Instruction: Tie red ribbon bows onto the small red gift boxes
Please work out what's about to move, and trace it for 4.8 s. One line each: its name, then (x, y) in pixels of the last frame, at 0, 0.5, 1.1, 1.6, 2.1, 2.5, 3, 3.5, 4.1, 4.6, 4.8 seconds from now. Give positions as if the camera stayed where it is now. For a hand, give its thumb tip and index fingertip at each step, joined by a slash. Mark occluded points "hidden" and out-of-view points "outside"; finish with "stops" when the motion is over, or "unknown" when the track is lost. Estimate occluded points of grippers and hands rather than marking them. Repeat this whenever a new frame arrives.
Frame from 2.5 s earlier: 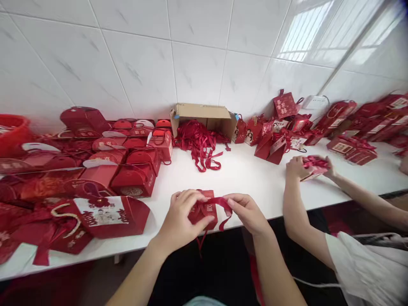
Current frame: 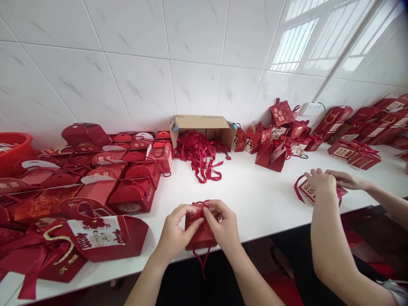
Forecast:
small red gift box with cream label: (201, 229) (201, 229) (203, 228) (202, 229) (204, 235) (204, 240) stops
red satin ribbon: (200, 208) (200, 210) (202, 210) (206, 209) (208, 217) (209, 221) (209, 221) (205, 226) (206, 227) (207, 228) (205, 225)
left hand: (200, 218)/(199, 216) (195, 213)/(194, 219) (197, 212)/(193, 218) (201, 220)/(204, 215) (203, 219)/(207, 218) (202, 224)/(206, 223) (202, 223)/(208, 222) (198, 220)/(204, 221) (197, 216)/(199, 221) (201, 222)/(193, 228) (202, 217)/(193, 227)
right hand: (204, 209)/(204, 207) (201, 216)/(199, 211) (203, 214)/(200, 220) (207, 215)/(201, 219) (211, 225)/(205, 220) (218, 222)/(213, 216) (220, 231)/(214, 224) (213, 222)/(201, 220) (211, 230)/(199, 233) (216, 228)/(201, 234) (216, 220)/(205, 215)

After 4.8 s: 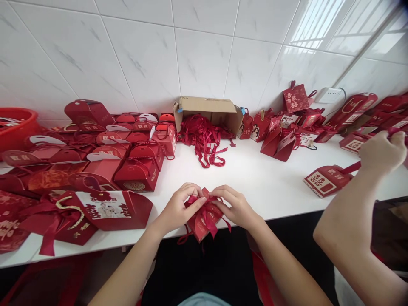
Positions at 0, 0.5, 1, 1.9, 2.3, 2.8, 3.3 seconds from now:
left hand: (203, 197)/(194, 206) (207, 201)/(203, 205) stops
right hand: (217, 201)/(206, 196) (218, 199)/(209, 201) (222, 194)/(215, 194) (214, 197)/(207, 195) (216, 199)/(211, 192) (217, 196)/(210, 193) (225, 195)/(218, 191)

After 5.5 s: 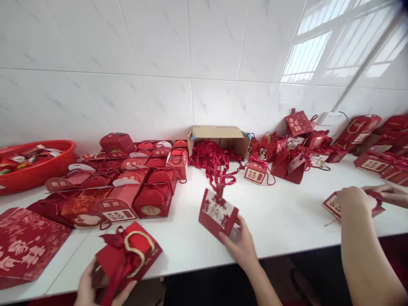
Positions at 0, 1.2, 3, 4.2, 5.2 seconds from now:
red gift box with white couple picture: (218, 214) (332, 179) stops
red gift box with gold rope handle: (129, 257) (258, 204) (310, 200) stops
red satin ribbon: hidden hidden hidden (222, 298) (250, 275)
left hand: (132, 273)/(103, 252) (210, 251)/(210, 230) (134, 243)/(126, 238) (215, 300)/outside (189, 292)/(183, 305)
right hand: (222, 232)/(231, 213) (226, 226)/(235, 204) (256, 216)/(255, 205) outside/(230, 289) (311, 269)/(294, 277)

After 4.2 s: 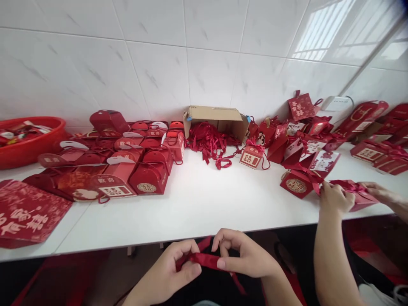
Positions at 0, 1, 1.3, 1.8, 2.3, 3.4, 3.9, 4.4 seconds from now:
red satin ribbon: (207, 259) (234, 243) (215, 219) (231, 245) (246, 228) (217, 214) (218, 256) (224, 208)
small red gift box with cord handles: hidden (127, 208) (127, 208) (165, 217) (193, 219) (201, 219) stops
left hand: (201, 261)/(194, 267) (179, 255)/(175, 265) (134, 220)/(112, 214) (166, 225)/(155, 204) (193, 209)/(190, 186) (202, 213)/(205, 211) (195, 207)/(198, 211) (188, 223)/(189, 213)
right hand: (217, 266)/(215, 253) (288, 238)/(273, 245) (258, 210)/(260, 209) (259, 211)/(259, 213) (251, 215)/(250, 222) (224, 215)/(227, 223) (211, 208)/(205, 193) (234, 204)/(231, 202)

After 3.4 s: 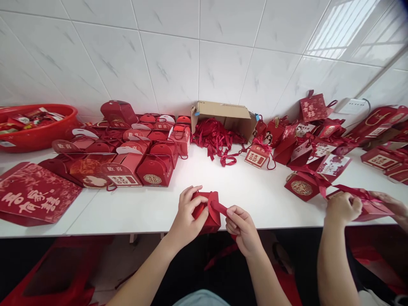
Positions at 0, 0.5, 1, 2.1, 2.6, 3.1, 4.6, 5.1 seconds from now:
red satin ribbon: (221, 209) (221, 249) (230, 203) (192, 203) (179, 202) (212, 209) (202, 200) (202, 201)
small red gift box with cord handles: (206, 212) (204, 214) (204, 213) (198, 216) (201, 213) (202, 212) (211, 205) (209, 207)
left hand: (206, 207)/(209, 206) (200, 201)/(202, 205) (192, 216)/(194, 206) (177, 202)/(177, 196) (168, 200)/(166, 207) (187, 197)/(186, 196) (193, 195)/(193, 199) (191, 195)/(191, 197)
right hand: (228, 211)/(230, 219) (215, 203)/(210, 188) (242, 199)/(238, 197) (193, 202)/(192, 209) (214, 194)/(214, 200) (219, 214)/(220, 209) (223, 189)/(232, 201) (223, 194)/(232, 206)

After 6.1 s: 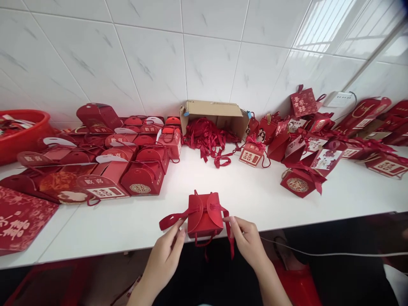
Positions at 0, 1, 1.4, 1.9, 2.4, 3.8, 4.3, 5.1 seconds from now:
red satin ribbon: (201, 209) (202, 206) (202, 207) (204, 211) (202, 213) (201, 180) (203, 209) (204, 210)
left hand: (187, 234)/(187, 222) (137, 204)/(145, 202) (134, 195)/(128, 188) (129, 185)/(134, 183) (161, 171)/(154, 164) (196, 167)/(206, 156) (143, 208)/(139, 200) (197, 211)/(184, 218)
right hand: (230, 220)/(222, 226) (248, 199)/(253, 198) (257, 191)/(256, 193) (246, 180)/(247, 182) (247, 172)/(244, 171) (223, 182)/(205, 183) (266, 209)/(264, 211) (218, 206)/(226, 219)

